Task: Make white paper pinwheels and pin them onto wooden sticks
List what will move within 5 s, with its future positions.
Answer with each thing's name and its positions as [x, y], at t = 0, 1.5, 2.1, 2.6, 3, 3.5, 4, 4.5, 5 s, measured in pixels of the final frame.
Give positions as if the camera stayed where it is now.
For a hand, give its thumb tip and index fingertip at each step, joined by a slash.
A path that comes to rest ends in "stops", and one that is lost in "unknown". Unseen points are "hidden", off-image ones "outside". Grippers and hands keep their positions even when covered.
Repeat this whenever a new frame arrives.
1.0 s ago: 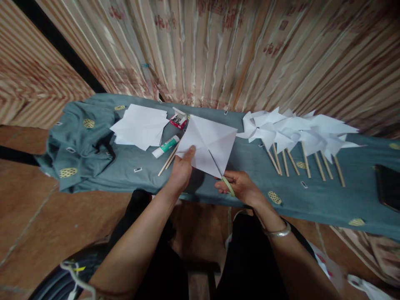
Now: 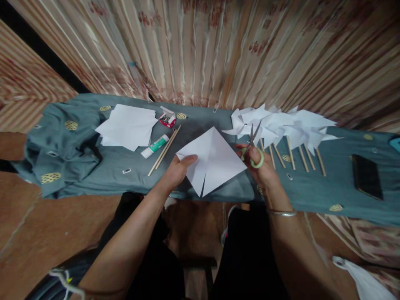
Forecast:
white paper square with diagonal slits: [209, 161] [194, 132] stops
green-handled scissors: [252, 148] [229, 147] [217, 172] stops
left hand: [196, 156]/[195, 154] [181, 137]/[185, 134] [178, 135]/[181, 131] stops
right hand: [247, 149]/[237, 149] [227, 148]/[219, 151] [213, 177]/[208, 177] stops

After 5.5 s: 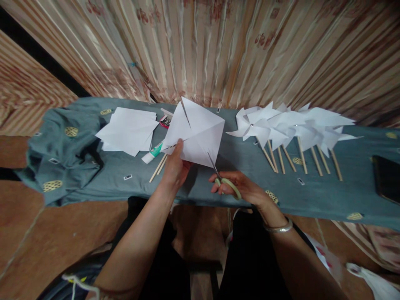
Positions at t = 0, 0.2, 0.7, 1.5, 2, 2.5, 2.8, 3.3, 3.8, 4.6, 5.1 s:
white paper square with diagonal slits: [194, 133] [194, 133] [193, 133] [192, 133] [192, 134] [197, 137] [196, 137] [194, 137] [199, 139] stops
left hand: [181, 140]/[182, 132] [182, 139]/[183, 133] [180, 140]/[183, 133] [178, 140]/[181, 134] [179, 141]/[182, 135] [184, 142]/[185, 135] [183, 141]/[185, 135] [182, 141]/[185, 135] [187, 143]/[189, 138] stops

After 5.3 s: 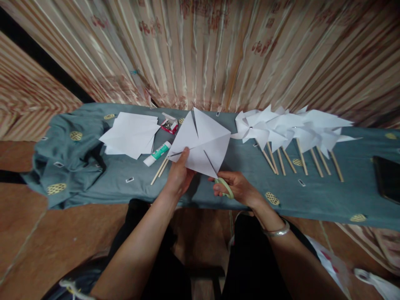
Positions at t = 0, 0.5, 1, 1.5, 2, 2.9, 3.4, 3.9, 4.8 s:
white paper square with diagonal slits: [200, 143] [199, 143] [194, 143] [210, 173] [219, 160] [189, 139] [198, 139] stops
green-handled scissors: [218, 178] [217, 177] [220, 184] [259, 169] [255, 157] [227, 182] [227, 181] [227, 182] [225, 180]
left hand: [189, 148]/[190, 143] [188, 148]/[190, 145] [181, 147]/[184, 143] [201, 165]/[200, 162] [200, 162]/[210, 161] [177, 142]/[177, 133] [186, 142]/[186, 135] stops
right hand: [210, 189]/[208, 184] [209, 187]/[209, 185] [216, 199]/[213, 194] [243, 178]/[245, 166] [237, 162]/[240, 160] [221, 191]/[219, 189] [220, 189]/[221, 192] [219, 189]/[220, 192] [217, 194]/[219, 189]

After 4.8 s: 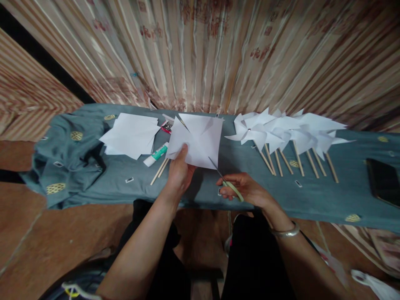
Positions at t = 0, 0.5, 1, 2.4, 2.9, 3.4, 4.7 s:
white paper square with diagonal slits: [196, 140] [197, 138] [193, 138] [198, 141] [202, 144] stops
left hand: [188, 144]/[187, 138] [201, 152]/[188, 137] [199, 151]/[185, 137] [202, 154]/[192, 140] [205, 158]/[198, 145] [206, 159]/[198, 145] [207, 161]/[200, 148]
right hand: [216, 194]/[218, 189] [216, 193]/[216, 189] [213, 192]/[213, 189] [211, 190]/[213, 188] [211, 191]/[211, 185] [210, 189]/[211, 183] [209, 187]/[207, 177]

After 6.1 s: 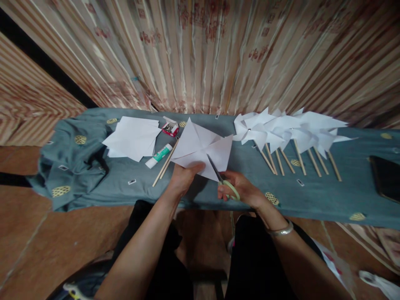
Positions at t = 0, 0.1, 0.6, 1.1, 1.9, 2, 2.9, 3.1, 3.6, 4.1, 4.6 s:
white paper square with diagonal slits: [202, 148] [201, 149] [200, 158] [208, 165] [202, 165] stops
green-handled scissors: [222, 180] [224, 183] [252, 175] [252, 167] [256, 169] stops
green and white glue stick: [161, 154] [161, 154] [161, 154] [161, 154] [161, 154] [161, 154] [162, 153] [161, 155] [201, 169] [235, 155] [226, 155]
white glue stick cap: [151, 163] [151, 163] [151, 163] [151, 163] [151, 163] [151, 163] hidden hidden [188, 179] hidden hidden
left hand: [207, 163]/[200, 151] [206, 162]/[198, 150] [204, 166]/[196, 154] [207, 176]/[202, 170] [201, 179]/[206, 169] [201, 178]/[206, 168] [168, 158]/[170, 148] [156, 161]/[155, 153] [196, 177]/[199, 171] [190, 167]/[190, 159] [169, 156]/[170, 148]
right hand: [213, 190]/[210, 181] [217, 195]/[212, 183] [245, 184]/[247, 174] [258, 173]/[258, 165] [212, 174]/[209, 162] [212, 174]/[209, 162] [216, 160]/[212, 156] [215, 160]/[211, 156] [201, 171]/[199, 164] [235, 149]/[231, 154] [225, 151]/[223, 153]

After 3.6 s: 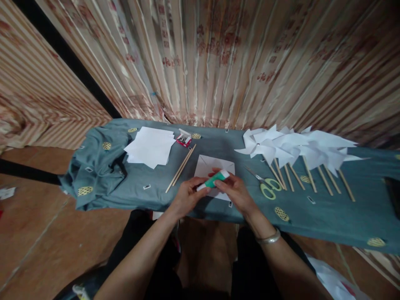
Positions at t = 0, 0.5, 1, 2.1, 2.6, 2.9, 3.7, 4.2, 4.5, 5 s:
green and white glue stick: [214, 179] [247, 168] [238, 167] [233, 165] [226, 166] [225, 166] [222, 171] stops
white glue stick cap: [201, 187] hidden hidden [168, 167] stops
left hand: [209, 187]/[211, 181] [203, 176]/[202, 168] [182, 165]/[183, 157] [219, 192]/[221, 181] [219, 192]/[222, 180] [219, 193]/[223, 179] [219, 193]/[221, 182] [218, 192]/[219, 184] stops
right hand: [214, 181]/[212, 174] [247, 162]/[242, 166] [237, 163]/[234, 165] [229, 163]/[228, 164] [218, 168]/[221, 166] [218, 167]/[221, 167] [216, 173]/[217, 168] [215, 174]/[215, 169] stops

